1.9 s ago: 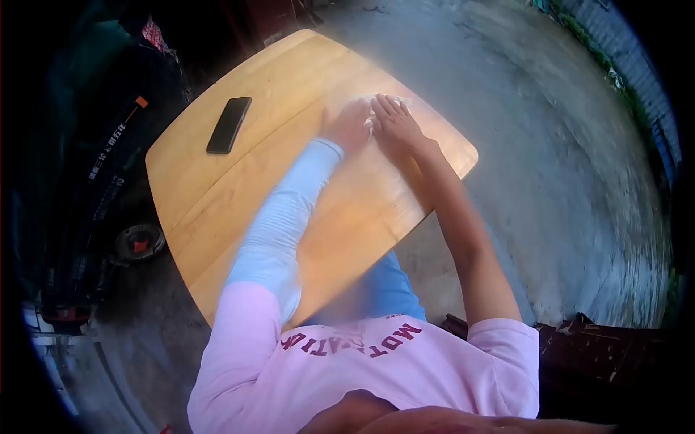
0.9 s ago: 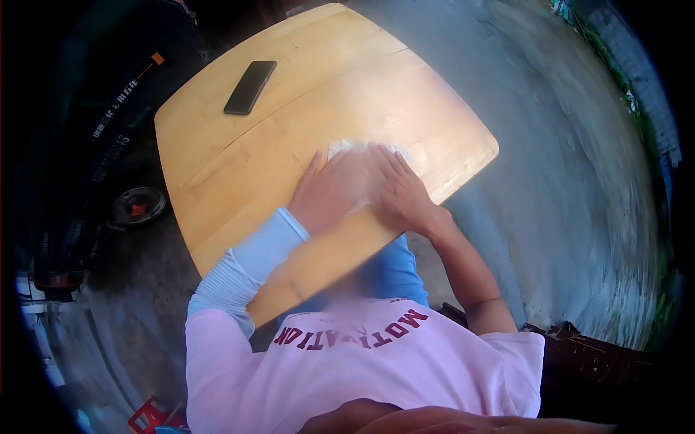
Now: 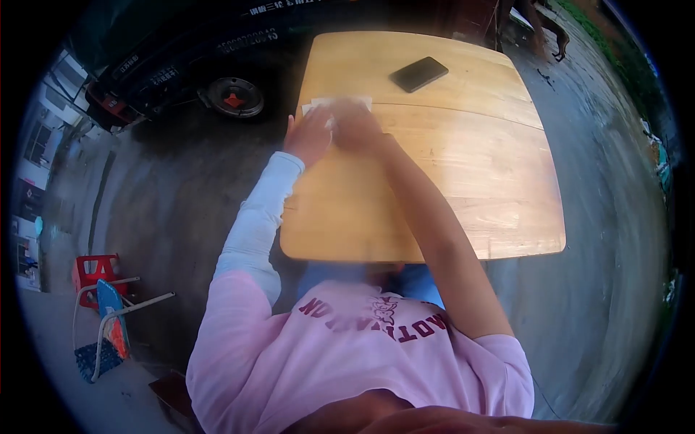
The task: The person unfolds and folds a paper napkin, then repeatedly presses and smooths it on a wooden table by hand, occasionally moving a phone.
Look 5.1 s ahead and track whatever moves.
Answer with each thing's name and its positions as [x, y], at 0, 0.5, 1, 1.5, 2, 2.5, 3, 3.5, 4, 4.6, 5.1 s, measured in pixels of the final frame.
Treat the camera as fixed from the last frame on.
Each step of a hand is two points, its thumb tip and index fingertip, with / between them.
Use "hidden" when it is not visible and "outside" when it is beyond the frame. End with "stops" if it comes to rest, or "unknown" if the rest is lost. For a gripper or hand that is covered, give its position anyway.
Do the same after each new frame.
white paper napkin: [335, 114] [316, 205] [315, 114] [327, 235] [390, 127] [415, 204] [452, 156] [468, 125] stops
left hand: [327, 133]/[328, 110] [309, 230]/[304, 195] [313, 127]/[310, 105] [326, 264]/[321, 230] [385, 142]/[386, 117] [399, 226]/[417, 197] [443, 167]/[457, 146] [432, 79]/[416, 53] [435, 77]/[422, 53] [404, 48]/[404, 51] [404, 51]/[406, 54]
right hand: [335, 124]/[332, 108] [323, 225]/[315, 194] [315, 120]/[312, 103] [340, 251]/[326, 221] [397, 142]/[395, 118] [424, 227]/[426, 196] [461, 174]/[464, 148] [483, 143]/[483, 120] [483, 139]/[485, 119] unknown

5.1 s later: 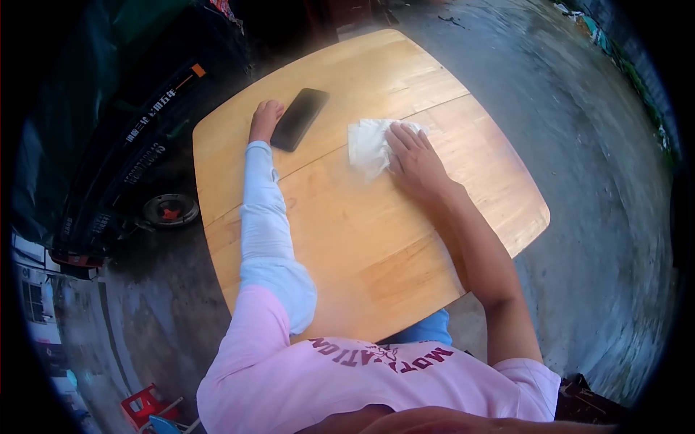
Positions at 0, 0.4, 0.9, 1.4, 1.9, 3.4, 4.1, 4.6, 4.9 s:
white paper napkin: [378, 145] [378, 145] [378, 145] [378, 145] [390, 143] [361, 178] [368, 186] [352, 217] [351, 237]
left hand: [273, 101]/[279, 100] [279, 102]/[279, 102] [319, 114]/[289, 92] [314, 109]/[286, 89] [396, 133]/[395, 116] [364, 213]/[358, 182] [346, 208]/[341, 202] [326, 206]/[318, 203] [309, 201]/[305, 193]

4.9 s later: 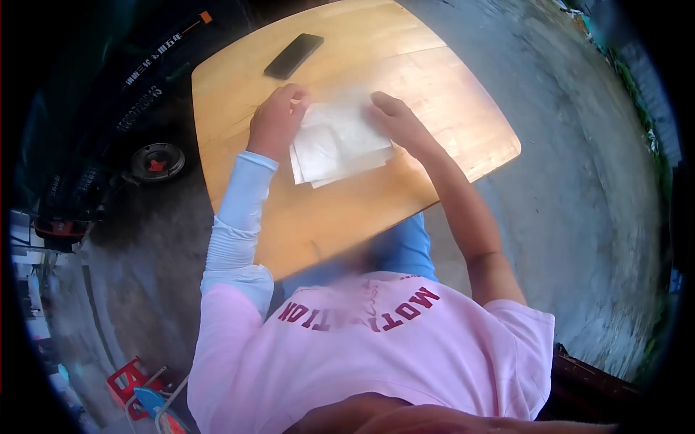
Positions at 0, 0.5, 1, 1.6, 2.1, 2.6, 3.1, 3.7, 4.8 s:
white paper napkin: [340, 139] [342, 152] [349, 149] [344, 143] [337, 136] [337, 80] [329, 53] [311, 150] [308, 146]
left hand: [306, 102]/[302, 99] [323, 141]/[321, 132] [343, 156]/[342, 140] [323, 118]/[316, 112] [312, 100]/[305, 92] [320, 68]/[312, 60] [317, 10]/outside [252, 189]/[265, 174] [275, 153]/[270, 114]
right hand: [365, 107]/[358, 107] [380, 163]/[372, 153] [365, 138]/[369, 137] [380, 124]/[381, 91] [360, 118]/[359, 100] [349, 61]/[344, 63] [343, 93]/[350, 38] [350, 175]/[337, 147] [347, 117]/[347, 94]

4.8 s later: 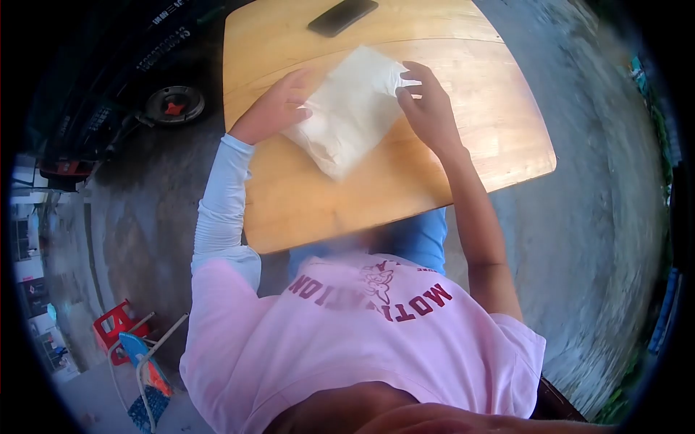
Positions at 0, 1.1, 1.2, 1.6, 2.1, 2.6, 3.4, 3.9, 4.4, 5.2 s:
white paper napkin: [347, 112] [337, 120] [336, 121] [337, 120] [333, 111] [345, 110] [336, 97] [357, 108] [357, 68] [332, 90]
left hand: [310, 113]/[311, 70] [274, 152]/[279, 131] [271, 149]/[277, 129] [272, 157]/[277, 148] [310, 75]/[312, 65] [329, 95]/[336, 78] [301, 65]/[306, 65] [345, 115]/[346, 87] [352, 85]/[351, 59] [326, 100]/[325, 69]
right hand: [398, 91]/[402, 66] [374, 125]/[373, 98] [373, 123]/[372, 97] [365, 160]/[350, 129] [365, 119]/[367, 88] [362, 128]/[360, 94] [388, 82]/[393, 83] [367, 108]/[365, 74] [360, 81]/[362, 56] [337, 95]/[338, 67]

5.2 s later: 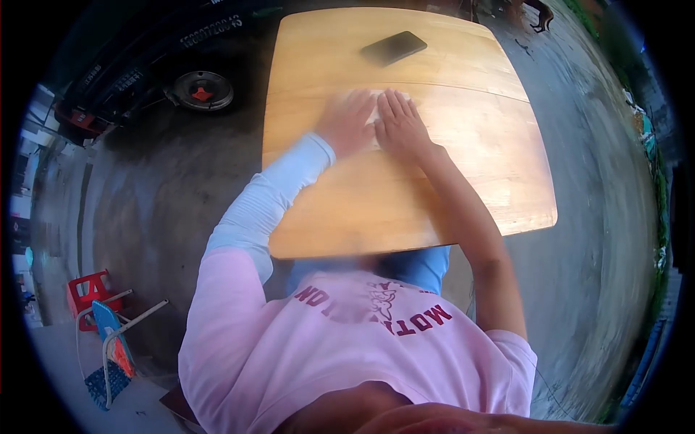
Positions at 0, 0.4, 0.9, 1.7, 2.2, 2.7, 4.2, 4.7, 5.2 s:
white paper napkin: [375, 117] [284, 126] [292, 193] [336, 212] [362, 99] [389, 191] [440, 156] [422, 130] [390, 205]
left hand: [367, 125]/[373, 96] [278, 135]/[272, 108] [290, 210]/[283, 171] [330, 225]/[326, 186] [362, 100]/[363, 79] [389, 207]/[393, 167] [432, 168]/[449, 141] [418, 142]/[428, 114] [382, 221]/[393, 185]
right hand: [378, 123]/[384, 96] [284, 129]/[283, 106] [299, 202]/[293, 170] [340, 224]/[338, 183] [363, 104]/[365, 80] [397, 206]/[402, 169] [448, 175]/[457, 143] [425, 144]/[433, 113] [394, 222]/[405, 182]

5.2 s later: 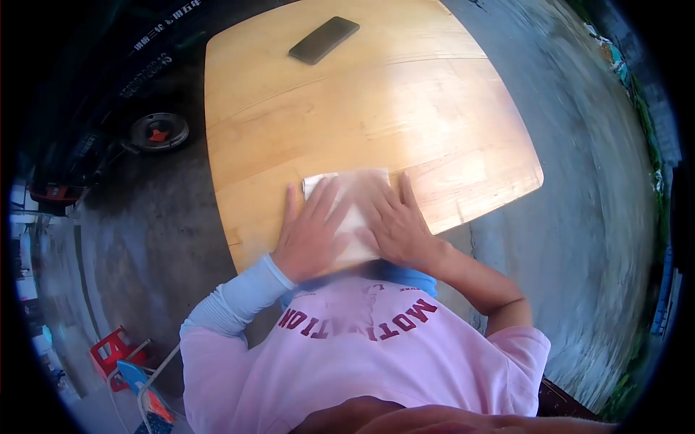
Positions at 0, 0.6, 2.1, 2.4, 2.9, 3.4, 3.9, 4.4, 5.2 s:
white paper napkin: [351, 215] [325, 111] [284, 126] [303, 195] [276, 127] [294, 224] [254, 146] [270, 190] [263, 220]
left hand: [346, 234]/[348, 193] [325, 129]/[328, 98] [287, 143]/[274, 107] [303, 229]/[292, 183] [271, 138]/[264, 109] [293, 243]/[277, 206] [250, 165]/[240, 134] [269, 201]/[260, 165] [263, 233]/[247, 198]
right hand: [360, 231]/[361, 186] [333, 120]/[334, 90] [294, 132]/[287, 101] [329, 208]/[314, 170] [282, 134]/[277, 106] [305, 235]/[292, 198] [260, 156]/[253, 127] [276, 196]/[267, 160] [268, 229]/[254, 191]

